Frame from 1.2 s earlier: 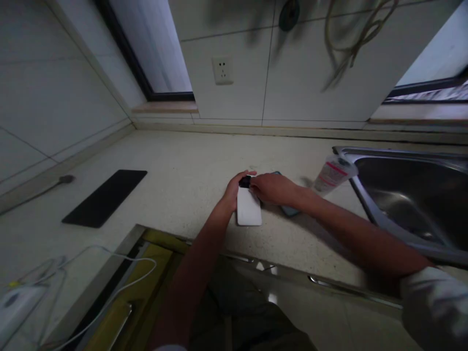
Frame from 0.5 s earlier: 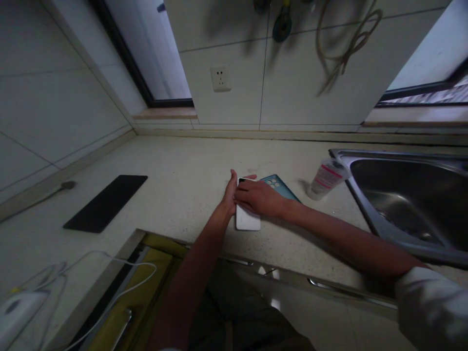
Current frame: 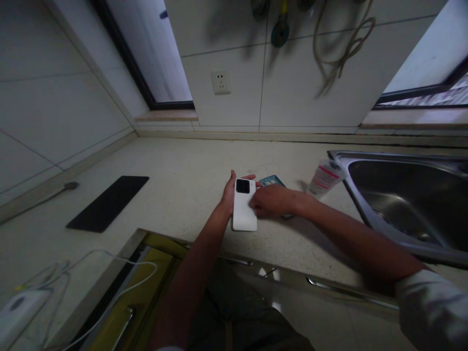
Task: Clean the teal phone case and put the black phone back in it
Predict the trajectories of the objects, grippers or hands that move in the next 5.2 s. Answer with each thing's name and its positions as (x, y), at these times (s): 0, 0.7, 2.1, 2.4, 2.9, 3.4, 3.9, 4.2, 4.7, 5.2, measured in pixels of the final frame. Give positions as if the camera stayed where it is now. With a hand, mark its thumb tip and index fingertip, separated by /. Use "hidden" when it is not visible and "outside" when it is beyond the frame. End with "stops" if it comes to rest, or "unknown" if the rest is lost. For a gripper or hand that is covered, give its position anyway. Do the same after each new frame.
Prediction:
phone with black screen and white back: (245, 205) (247, 210) (244, 213) (249, 224) (256, 223) (265, 213) (265, 211) (269, 213) (277, 209) (273, 215)
teal phone case: (277, 193) (277, 193) (277, 193) (277, 193) (274, 199) (272, 208) (267, 206) (270, 208) (284, 201) (276, 215)
small grey cleaning cloth: (252, 203) hidden (315, 217) stops
left hand: (233, 170)/(254, 175) (232, 170)/(255, 177) (242, 183)/(245, 181) (249, 190)/(246, 194) (254, 186)/(251, 195) (247, 185)/(247, 193) (241, 185)/(245, 192) (243, 186)/(247, 194) (248, 195)/(247, 192) (262, 202)/(255, 197)
right hand: (259, 211)/(260, 213) (238, 193)/(238, 193) (319, 212)/(314, 203) (301, 209)/(303, 209) (292, 199)/(293, 201) (284, 222)/(280, 214) (282, 224)/(273, 211) (277, 229)/(276, 211) (298, 217)/(299, 207) (303, 218)/(294, 219)

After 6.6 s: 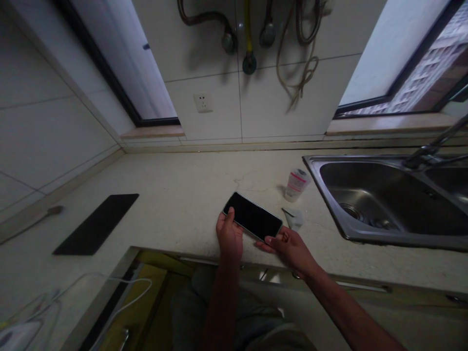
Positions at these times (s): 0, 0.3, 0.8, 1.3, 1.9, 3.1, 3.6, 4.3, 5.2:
phone with black screen and white back: (252, 217) (254, 220) (247, 220) (246, 221) (245, 221) (242, 219) (242, 219) (242, 218) (246, 218)
teal phone case: (253, 216) (255, 219) (248, 219) (247, 220) (246, 220) (242, 219) (242, 219) (243, 218) (247, 218)
left hand: (234, 207)/(234, 204) (248, 213)/(238, 204) (250, 206)/(238, 201) (255, 218)/(235, 196) (252, 218)/(235, 199) (231, 213)/(228, 209) (229, 220)/(227, 216) (246, 227)/(232, 211) (255, 228)/(233, 208)
right hand: (265, 239)/(266, 233) (268, 238)/(265, 233) (254, 232)/(255, 224) (256, 237)/(255, 240) (297, 222)/(291, 221) (298, 214)/(309, 226) (285, 228)/(296, 242) (254, 235)/(249, 229) (254, 229)/(250, 219)

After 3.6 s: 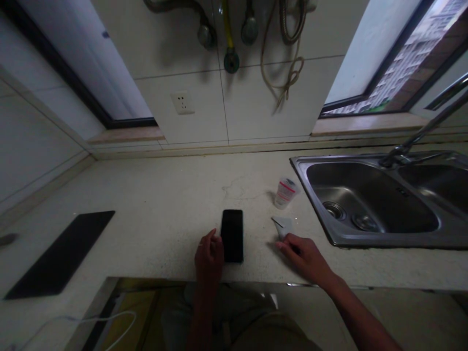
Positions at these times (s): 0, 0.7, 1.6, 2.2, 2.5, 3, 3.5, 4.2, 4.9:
phone with black screen and white back: (233, 235) (232, 234) (236, 236) (233, 242) (233, 241) (237, 239) (242, 241) (238, 243) (234, 239)
teal phone case: (233, 235) (234, 234) (238, 236) (234, 242) (234, 241) (238, 239) (243, 241) (240, 242) (237, 239)
left hand: (219, 238)/(216, 231) (237, 243)/(222, 225) (246, 245)/(223, 222) (225, 227)/(226, 231) (225, 226)/(227, 228) (228, 223)/(232, 222) (236, 225)/(237, 227) (231, 224)/(233, 228) (227, 223)/(229, 225)
right hand: (277, 244)/(288, 256) (245, 254)/(240, 245) (246, 253)/(240, 237) (246, 273)/(241, 256) (249, 273)/(245, 260) (258, 275)/(248, 259) (262, 279)/(254, 262) (256, 269)/(253, 267) (251, 267)/(244, 255)

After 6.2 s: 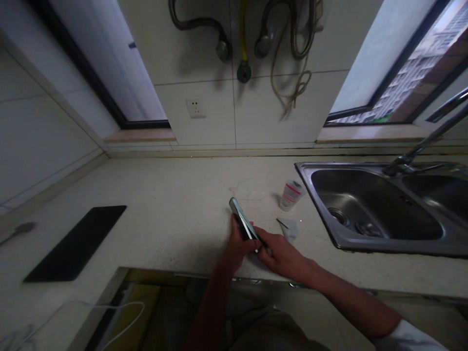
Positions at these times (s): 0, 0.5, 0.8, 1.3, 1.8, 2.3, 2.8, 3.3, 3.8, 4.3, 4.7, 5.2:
phone with black screen and white back: (243, 227) (236, 226) (230, 225) (220, 222) (219, 225) stops
teal phone case: (245, 220) (237, 217) (259, 210) (264, 221) (257, 226) stops
clear bottle with pink label: (290, 195) (290, 195) (290, 195) (290, 195) (290, 195) (290, 195) (290, 195) (293, 195) (287, 203) (285, 215) (286, 213) (286, 210)
left hand: (259, 243)/(236, 213) (249, 245)/(252, 220) (237, 240)/(242, 225) (231, 227)/(214, 213) (232, 230)/(216, 216) (231, 229)/(214, 216) (229, 228)/(214, 219) (239, 219)/(226, 208) (267, 206)/(264, 202) (256, 212)/(261, 209) (258, 213)/(261, 208) (252, 211)/(258, 211)
right hand: (259, 251)/(246, 234) (260, 242)/(245, 227) (281, 223)/(270, 213) (274, 232)/(273, 217) (270, 244)/(264, 230) (270, 247)/(264, 234) (277, 239)/(270, 230) (290, 203)/(290, 195) (290, 206)/(283, 205) (283, 219)/(277, 211) (288, 217)/(282, 210) (293, 209)/(289, 206)

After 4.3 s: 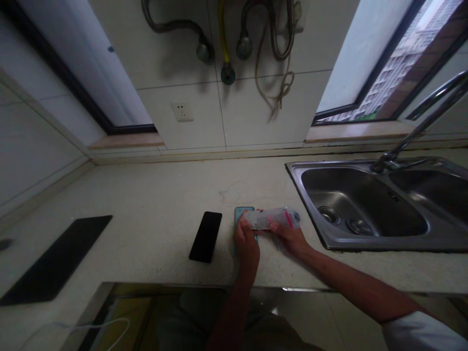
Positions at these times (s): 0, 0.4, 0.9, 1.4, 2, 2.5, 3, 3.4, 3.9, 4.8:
clear bottle with pink label: (272, 219) (273, 218) (273, 214) (301, 192) (305, 193) (308, 195) (317, 201) (306, 211) (298, 209) (287, 206)
small grey cleaning cloth: hidden hidden hidden (281, 226) (275, 222) (255, 212) (257, 212) (259, 217) stops
left hand: (243, 218)/(250, 213) (245, 219)/(250, 213) (240, 217)/(247, 216) (284, 224)/(277, 217) (269, 209)/(270, 213) (256, 207)/(248, 198) (252, 204)/(257, 197) (253, 205)/(261, 200) (252, 205)/(260, 201) (260, 207)/(261, 208)
right hand: (270, 224)/(265, 215) (274, 222)/(269, 214) (280, 213)/(277, 209) (312, 188)/(303, 186) (315, 189)/(306, 188) (311, 193)/(311, 190) (308, 201)/(312, 194) (292, 214)/(297, 204) unknown

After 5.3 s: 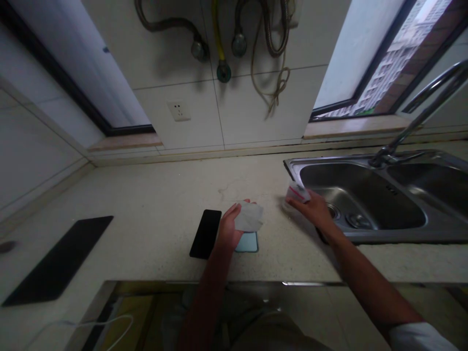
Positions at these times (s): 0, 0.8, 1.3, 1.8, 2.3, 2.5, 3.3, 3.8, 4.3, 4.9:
teal phone case: (246, 231) (246, 231) (245, 229) (245, 232) (243, 229) (247, 230) (239, 227) (248, 230) (241, 231) (238, 227)
small grey cleaning cloth: (249, 216) (256, 236) (268, 224) (261, 225) (265, 207) (251, 209) (237, 244) (240, 212) (234, 216) (249, 241)
left hand: (242, 204)/(249, 201) (251, 221)/(255, 218) (244, 224)/(238, 222) (239, 218)/(238, 219) (234, 204)/(249, 208) (235, 204)/(254, 207) (220, 206)/(243, 205) (230, 206)/(247, 206) (226, 206)/(243, 203) (220, 206)/(244, 208)
right hand: (288, 197)/(293, 197) (256, 232)/(252, 223) (268, 211)/(270, 216) (263, 216)/(261, 215) (270, 199)/(268, 201) (255, 212)/(249, 204) (251, 262)/(237, 252) (248, 222)/(241, 212) (234, 230)/(225, 218) (265, 254)/(245, 252)

